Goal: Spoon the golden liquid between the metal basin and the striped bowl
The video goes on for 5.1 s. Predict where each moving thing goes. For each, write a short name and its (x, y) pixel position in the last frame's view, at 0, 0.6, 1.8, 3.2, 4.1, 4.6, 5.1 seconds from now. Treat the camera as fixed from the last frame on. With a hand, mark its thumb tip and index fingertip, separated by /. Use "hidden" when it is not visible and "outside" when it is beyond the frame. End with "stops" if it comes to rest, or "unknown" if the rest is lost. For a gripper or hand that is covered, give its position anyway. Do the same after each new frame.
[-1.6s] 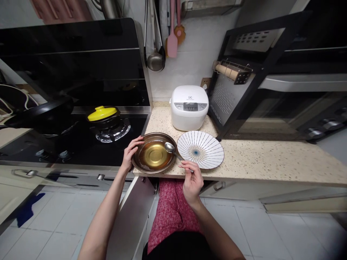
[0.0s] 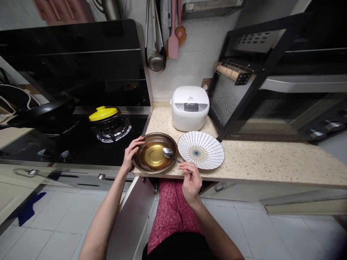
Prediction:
metal spoon: (172, 157) (167, 159) (165, 157) (188, 150) (189, 151) (173, 156) (169, 159)
right hand: (186, 168)/(180, 170) (177, 166)/(172, 168) (177, 167)/(172, 169) (199, 165)/(194, 164) (198, 169)/(193, 167) (183, 170)/(178, 170) (177, 166)/(172, 168)

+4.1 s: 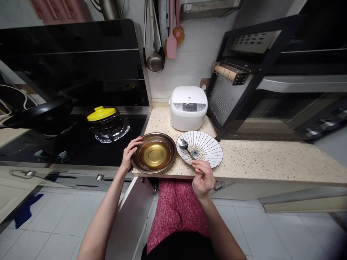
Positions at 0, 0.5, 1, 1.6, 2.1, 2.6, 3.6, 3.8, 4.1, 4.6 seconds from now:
metal spoon: (187, 150) (172, 155) (168, 159) (165, 158) (164, 156) (164, 158) (186, 148) (188, 147) (192, 148) (195, 148)
right hand: (197, 169)/(192, 166) (182, 169)/(177, 169) (175, 166)/(171, 168) (173, 166)/(169, 167) (174, 166)/(170, 167) (176, 168)/(171, 170) (200, 163)/(195, 163) (202, 163)/(196, 162) (202, 162)/(197, 162) (199, 164)/(192, 163)

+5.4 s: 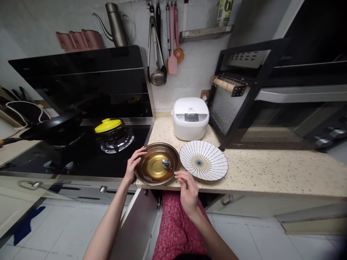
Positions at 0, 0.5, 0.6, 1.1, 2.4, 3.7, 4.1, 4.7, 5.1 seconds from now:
metal spoon: (170, 168) (169, 169) (168, 169) (166, 167) (190, 160) (171, 168) (170, 170) (167, 170) (166, 169)
right hand: (181, 177)/(176, 179) (178, 175)/(174, 177) (177, 175)/(173, 177) (179, 177)/(174, 179) (204, 176)/(197, 175) (184, 182)/(179, 182) (178, 178)/(173, 180) stops

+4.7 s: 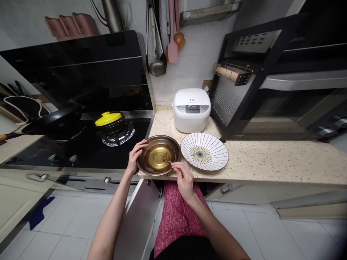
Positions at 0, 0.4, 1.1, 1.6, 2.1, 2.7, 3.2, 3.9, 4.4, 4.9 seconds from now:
metal spoon: (168, 161) (168, 160) (175, 158) (188, 152) (192, 154) (196, 153) (182, 155) (172, 161) (170, 162) (169, 160)
right hand: (176, 167)/(171, 169) (179, 168)/(174, 170) (188, 170)/(182, 170) (202, 166)/(196, 166) (201, 167)/(195, 166) (197, 167)/(190, 165) (195, 172)/(189, 171) (180, 169)/(176, 171) stops

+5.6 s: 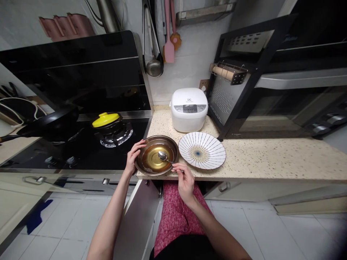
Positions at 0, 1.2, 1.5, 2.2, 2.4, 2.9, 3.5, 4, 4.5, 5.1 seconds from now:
metal spoon: (167, 160) (194, 151) (191, 151) (175, 156) (171, 159) (169, 160) (166, 160) (167, 159) (170, 158) (184, 152)
right hand: (179, 169)/(174, 171) (198, 166)/(194, 164) (194, 169)/(187, 165) (187, 170)/(181, 170) (181, 168)/(176, 170) (177, 166)/(173, 168) (177, 165)/(173, 168) (181, 167)/(176, 169) (185, 168)/(180, 170) (201, 165)/(195, 165)

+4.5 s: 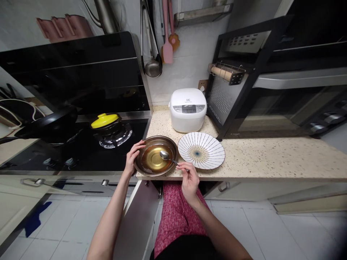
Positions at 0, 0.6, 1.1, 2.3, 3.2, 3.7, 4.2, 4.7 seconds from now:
metal spoon: (170, 159) (183, 152) (191, 152) (170, 160) (167, 159) (166, 160) (177, 154) (191, 151)
right hand: (184, 168)/(179, 170) (200, 165)/(194, 165) (194, 167)/(189, 165) (180, 168)/(175, 170) (176, 166)/(171, 168) (179, 168)/(174, 170) (194, 165)/(187, 167) (194, 166)/(190, 163)

